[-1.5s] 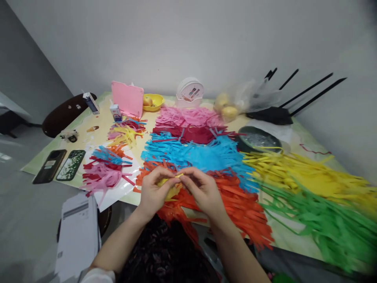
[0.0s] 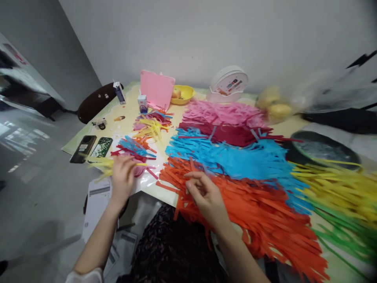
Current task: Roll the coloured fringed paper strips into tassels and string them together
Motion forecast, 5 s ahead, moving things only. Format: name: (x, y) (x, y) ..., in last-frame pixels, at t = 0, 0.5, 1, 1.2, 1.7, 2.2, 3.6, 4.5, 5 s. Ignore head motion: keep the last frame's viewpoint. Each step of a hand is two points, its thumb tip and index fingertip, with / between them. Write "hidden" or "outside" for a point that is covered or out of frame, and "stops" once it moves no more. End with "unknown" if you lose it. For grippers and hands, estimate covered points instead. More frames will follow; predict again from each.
yellow paper tassel: (104, 165) (128, 162) hidden hidden hidden hidden (123, 166) stops
green fringed paper strip: hidden hidden hidden hidden hidden hidden outside (225, 176) (232, 190)
left hand: (130, 166)/(132, 163) (139, 166)/(142, 162) unknown
right hand: (188, 183)/(186, 179) (279, 219)/(271, 215) outside outside outside outside outside (256, 178)/(247, 177) (270, 196)/(257, 197)

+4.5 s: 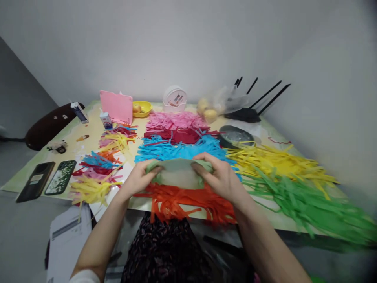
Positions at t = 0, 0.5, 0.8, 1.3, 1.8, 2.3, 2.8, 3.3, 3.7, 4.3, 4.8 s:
green fringed paper strip: (178, 171) (181, 180) (181, 181) (182, 180) (183, 179) (183, 179) (183, 181) (186, 181) (185, 179) stops
left hand: (161, 169)/(163, 172) (157, 175)/(159, 180) (163, 184)/(172, 167) (176, 180)/(165, 182) (175, 182)/(168, 180) (176, 183)/(166, 184) (174, 177)/(170, 185) (166, 178)/(169, 185) (171, 178)/(165, 177) (169, 177)/(173, 175) (171, 179)/(162, 184)
right hand: (194, 167)/(191, 168) (202, 176)/(195, 180) (206, 179)/(193, 187) (190, 182)/(188, 175) (191, 179)/(196, 182) (193, 180)/(198, 183) (195, 181)/(198, 183) (207, 188)/(203, 191) (201, 182)/(200, 183) (202, 180)/(197, 178) (199, 181)/(196, 182)

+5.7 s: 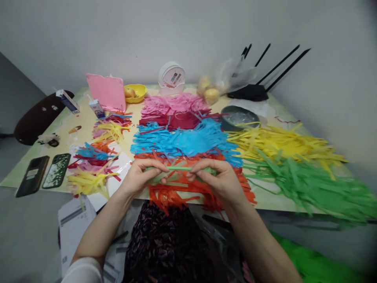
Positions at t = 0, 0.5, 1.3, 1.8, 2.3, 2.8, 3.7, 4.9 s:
green fringed paper strip: (179, 169) (182, 179) (185, 168) (180, 141) (164, 141) (166, 148) (163, 158) (161, 175)
left hand: (165, 171)/(168, 171) (175, 179)/(179, 177) (174, 157)/(179, 156) (158, 132)/(160, 131) (153, 136)/(155, 138) (163, 140)/(161, 142) (169, 149)/(171, 149) (168, 162)/(166, 159)
right hand: (193, 170)/(191, 173) (196, 186)/(186, 193) (180, 162)/(176, 164) (211, 114)/(207, 114) unknown

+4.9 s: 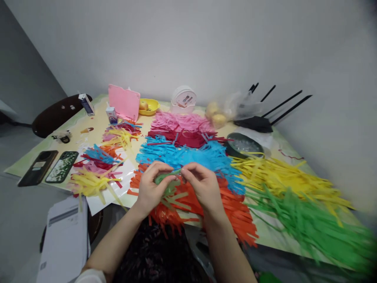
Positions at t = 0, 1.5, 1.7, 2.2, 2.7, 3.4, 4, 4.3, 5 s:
green fringed paper strip: (169, 187) (115, 134) stops
green fringed paper strip: hidden hidden hidden hidden hidden (353, 225) (293, 124) (243, 109) (182, 171)
right hand: (179, 170)/(179, 174) (371, 244)/(357, 241) (358, 253)/(348, 244) (363, 246)/(346, 233) (366, 237)/(361, 237) (362, 241)/(344, 227) (317, 222)/(313, 213) (327, 213)/(320, 211) (197, 175)/(194, 177)

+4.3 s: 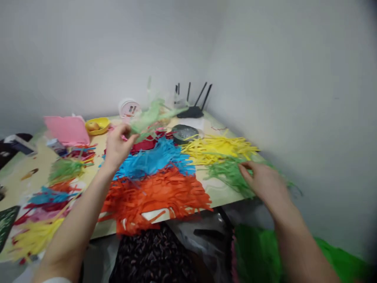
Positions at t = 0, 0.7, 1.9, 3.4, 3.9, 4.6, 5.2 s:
green fringed paper strip: (150, 118) (124, 183) (123, 206) (123, 215) (138, 214) (132, 218) (129, 199)
left hand: (138, 135)/(132, 136) (114, 189)/(116, 189) (102, 205)/(100, 208) (111, 220)/(89, 225) (126, 217)/(112, 218) (110, 219)/(111, 219) (112, 207)/(116, 210)
right hand: (235, 167)/(233, 168) (131, 183)/(133, 185) (130, 195)/(134, 195) (131, 208)/(141, 208) (146, 212)/(159, 206) (148, 214)/(147, 210) (146, 196)/(145, 203)

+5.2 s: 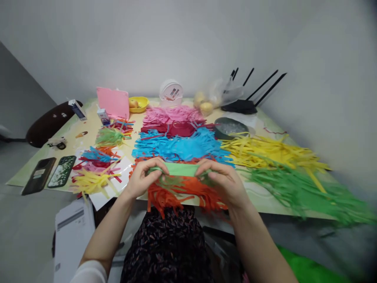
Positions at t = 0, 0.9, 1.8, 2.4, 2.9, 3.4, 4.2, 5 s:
green fringed paper strip: (181, 170) (184, 168) (182, 170) (183, 170) (183, 177) (178, 172) (184, 150) (171, 157)
left hand: (163, 172)/(166, 176) (169, 165)/(172, 166) (173, 168)/(173, 169) (168, 173)/(173, 176) (176, 175)/(179, 177) (172, 172)/(181, 170) (168, 141)/(171, 142) (162, 141)/(159, 145)
right hand: (201, 171)/(197, 178) (199, 172)/(194, 171) (195, 172)/(192, 170) (197, 175)/(190, 176) (195, 187)/(183, 185) (178, 173)/(180, 180) (211, 125)/(207, 125) (220, 129)/(223, 126)

